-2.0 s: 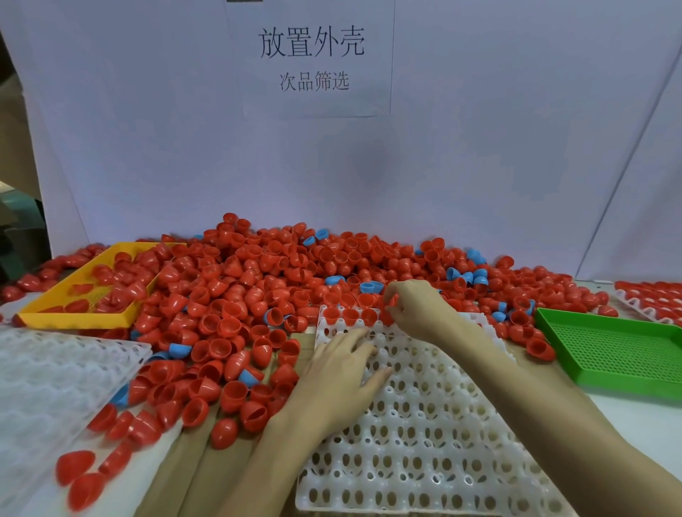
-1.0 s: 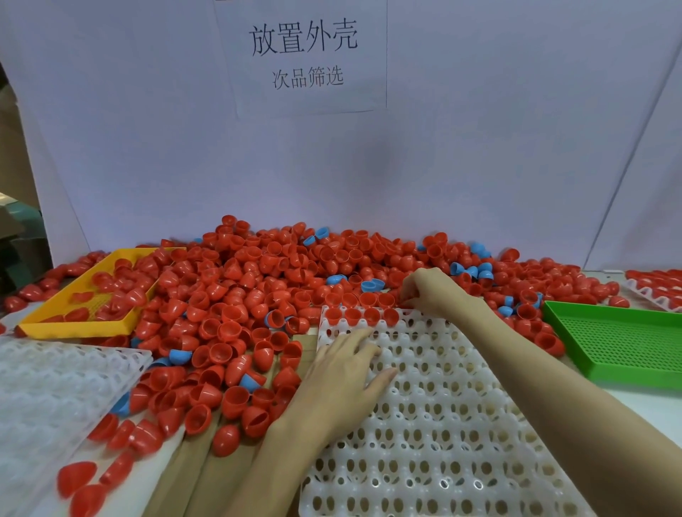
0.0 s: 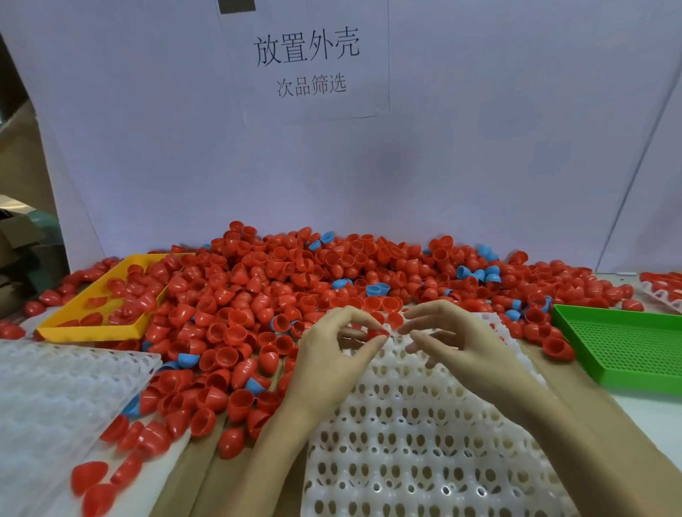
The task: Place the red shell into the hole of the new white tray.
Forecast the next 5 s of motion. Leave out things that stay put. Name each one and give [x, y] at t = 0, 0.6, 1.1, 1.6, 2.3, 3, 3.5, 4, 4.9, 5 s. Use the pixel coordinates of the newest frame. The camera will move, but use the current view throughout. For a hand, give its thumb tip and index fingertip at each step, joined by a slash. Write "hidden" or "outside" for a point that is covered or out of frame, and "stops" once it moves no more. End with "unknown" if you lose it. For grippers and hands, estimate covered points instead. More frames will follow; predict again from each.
red plastic shell: hidden hidden hidden [337, 274] [384, 345] [390, 329] [385, 332] [416, 330] [412, 309] hidden
red plastic shell: hidden hidden hidden hidden [414, 338] [418, 329] [413, 336] [428, 348] [411, 324] [410, 323]
left hand: [385, 336]/[382, 328] [293, 307]/[296, 296] [308, 283]/[320, 265] [335, 283]/[345, 265] [379, 321]/[399, 326] [392, 340]/[397, 315] [395, 342]/[390, 311] [407, 367]/[399, 330] [412, 389]/[406, 363] [410, 388]/[405, 363]
right hand: [412, 332]/[406, 319] [415, 352]/[401, 359] [412, 351]/[399, 359] [415, 348]/[402, 353] [405, 338]/[408, 335] [420, 328]/[412, 321] [418, 330]/[411, 318] [434, 343]/[424, 334] [416, 314]/[407, 308] [425, 318]/[411, 313]

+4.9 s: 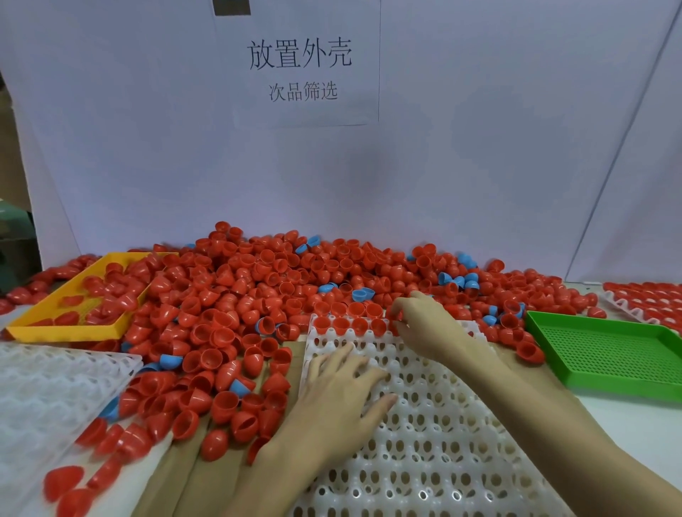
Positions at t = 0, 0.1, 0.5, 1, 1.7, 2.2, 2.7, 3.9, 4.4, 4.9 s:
left hand: [395, 390]/[390, 365] [394, 389]/[389, 365] [395, 389]/[389, 365] [394, 389]/[385, 370] [311, 328]/[320, 323] [260, 337]/[258, 329] [265, 333]/[266, 327] [263, 303]/[259, 292] [284, 264]/[283, 252] [288, 256]/[288, 253]
right hand: [400, 318]/[392, 312] [408, 322]/[395, 317] [384, 303]/[377, 289] [358, 332]/[353, 305] [437, 305]/[409, 310] [436, 320]/[408, 326] [431, 325]/[401, 334] [386, 361]/[371, 345] [390, 356]/[374, 351] [398, 352]/[381, 351]

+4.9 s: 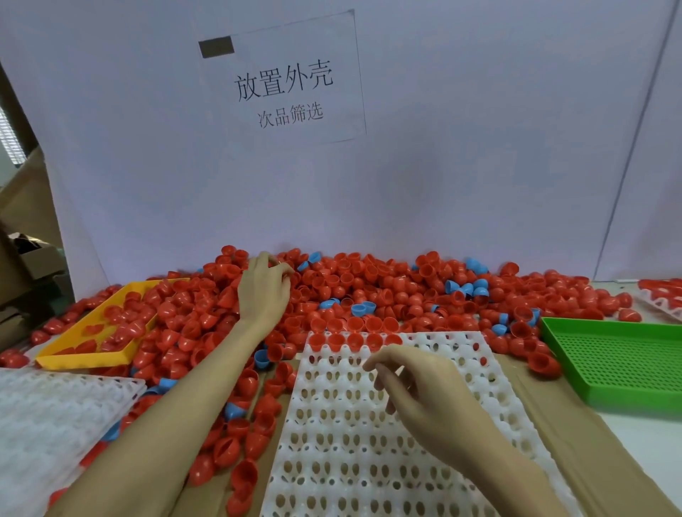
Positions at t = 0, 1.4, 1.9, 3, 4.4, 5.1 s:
red plastic shell: hidden [353, 363] [349, 373] [407, 317] [408, 327] [408, 327]
red plastic shell: hidden [376, 369] hidden [403, 332] [409, 343] [409, 343]
left hand: [283, 275]/[285, 271] [345, 338]/[369, 342] [350, 348]/[375, 362] [347, 352]/[366, 366] [370, 397]/[387, 365] [375, 396]/[387, 364]
right hand: [381, 370]/[363, 369] [385, 349]/[373, 346] [355, 379]/[350, 363] [404, 323]/[397, 316] [409, 302]/[412, 287] [419, 290]/[420, 279]

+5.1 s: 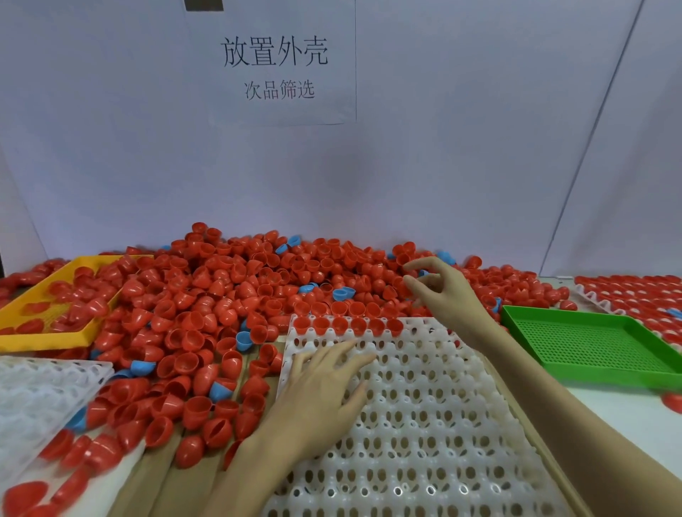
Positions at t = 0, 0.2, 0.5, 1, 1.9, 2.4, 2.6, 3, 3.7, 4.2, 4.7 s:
red plastic shell: hidden hidden hidden hidden [362, 345] [364, 338] [362, 336] [370, 350] [421, 302] [415, 308] [409, 313]
red plastic shell: hidden hidden hidden hidden [391, 346] [392, 342] [383, 351] [383, 366] [420, 318] [414, 327] [413, 328]
left hand: [367, 375]/[377, 345] [368, 375]/[377, 346] [369, 376]/[376, 347] [371, 376]/[377, 347] [373, 358]/[364, 311] [372, 351]/[359, 306] [363, 342]/[360, 322] [367, 356]/[368, 329] [380, 379]/[383, 365] [386, 386]/[387, 380] [386, 389]/[387, 389]
right hand: [407, 277]/[407, 266] [393, 305]/[393, 298] [392, 266]/[386, 261] [388, 280]/[392, 280] [391, 362]/[386, 341] [389, 359]/[385, 331] [396, 338]/[383, 328] [396, 345]/[377, 343] [427, 309]/[420, 303] [412, 317]/[409, 314] [394, 281]/[386, 261]

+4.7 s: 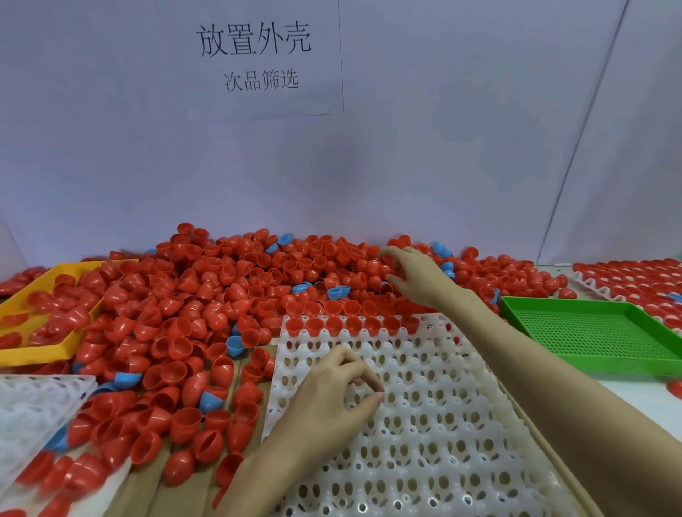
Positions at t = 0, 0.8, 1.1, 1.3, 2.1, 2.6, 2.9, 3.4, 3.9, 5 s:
red plastic shell: hidden [385, 273] [382, 342] [380, 359] [365, 354] [277, 317] hidden hidden hidden hidden
red plastic shell: hidden hidden [374, 374] [373, 391] hidden hidden hidden hidden hidden hidden
red plastic shell: hidden hidden hidden hidden hidden hidden hidden [267, 307] [360, 329] [357, 336]
left hand: [384, 390]/[385, 390] [373, 370]/[372, 359] [371, 343]/[365, 323] [371, 351]/[375, 343] [175, 295]/[178, 295] [173, 323]/[170, 310] [166, 328]/[158, 312] [182, 324]/[181, 310] [342, 334]/[345, 317] [363, 330]/[369, 358]
right hand: [389, 276]/[380, 255] [375, 278]/[382, 270] [373, 357]/[372, 342] [372, 373]/[370, 352] [354, 372]/[350, 348] [273, 327]/[282, 328] [227, 302]/[209, 272] [253, 311]/[251, 305] [363, 347]/[372, 339] [406, 315]/[392, 378]

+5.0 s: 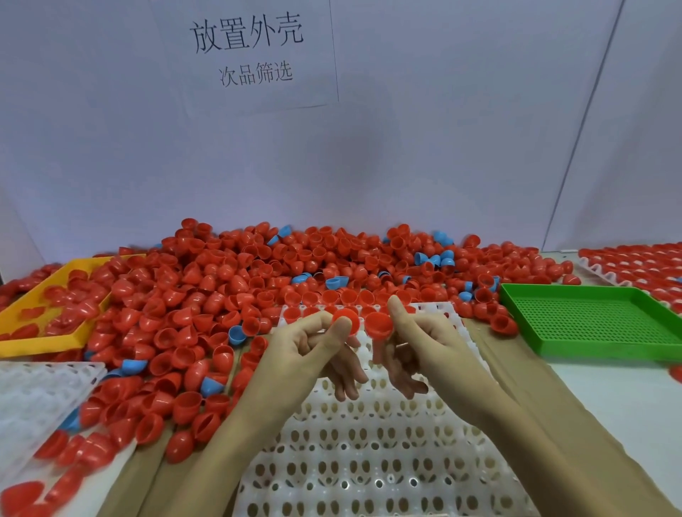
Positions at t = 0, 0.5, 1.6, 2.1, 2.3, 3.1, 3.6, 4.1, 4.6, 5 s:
red plastic shell: [345, 322] [345, 329] [423, 295] [420, 297] [419, 297] [419, 297] hidden hidden hidden hidden
red plastic shell: [378, 325] hidden [424, 308] [423, 311] [424, 312] [424, 312] hidden hidden hidden hidden
red plastic shell: hidden hidden hidden hidden hidden [381, 267] [374, 294] [365, 335] [359, 326] [355, 323]
red plastic shell: hidden hidden hidden hidden hidden hidden hidden [383, 358] [389, 332] [384, 335]
left hand: [345, 315]/[355, 343] [366, 332]/[356, 333] [375, 378]/[371, 337] [379, 380]/[375, 339] [379, 380]/[376, 341] [380, 384]/[376, 346] [382, 377]/[378, 344] [368, 347]/[366, 326] [373, 346]/[364, 311] [368, 338]/[348, 298]
right hand: [391, 301]/[378, 362] [372, 332]/[353, 325] [434, 301]/[420, 281] [422, 306]/[411, 294] [420, 276]/[414, 268] [392, 269]/[379, 268] [383, 303]/[381, 297] [374, 351]/[370, 327] [375, 345]/[373, 321] [371, 348]/[374, 307]

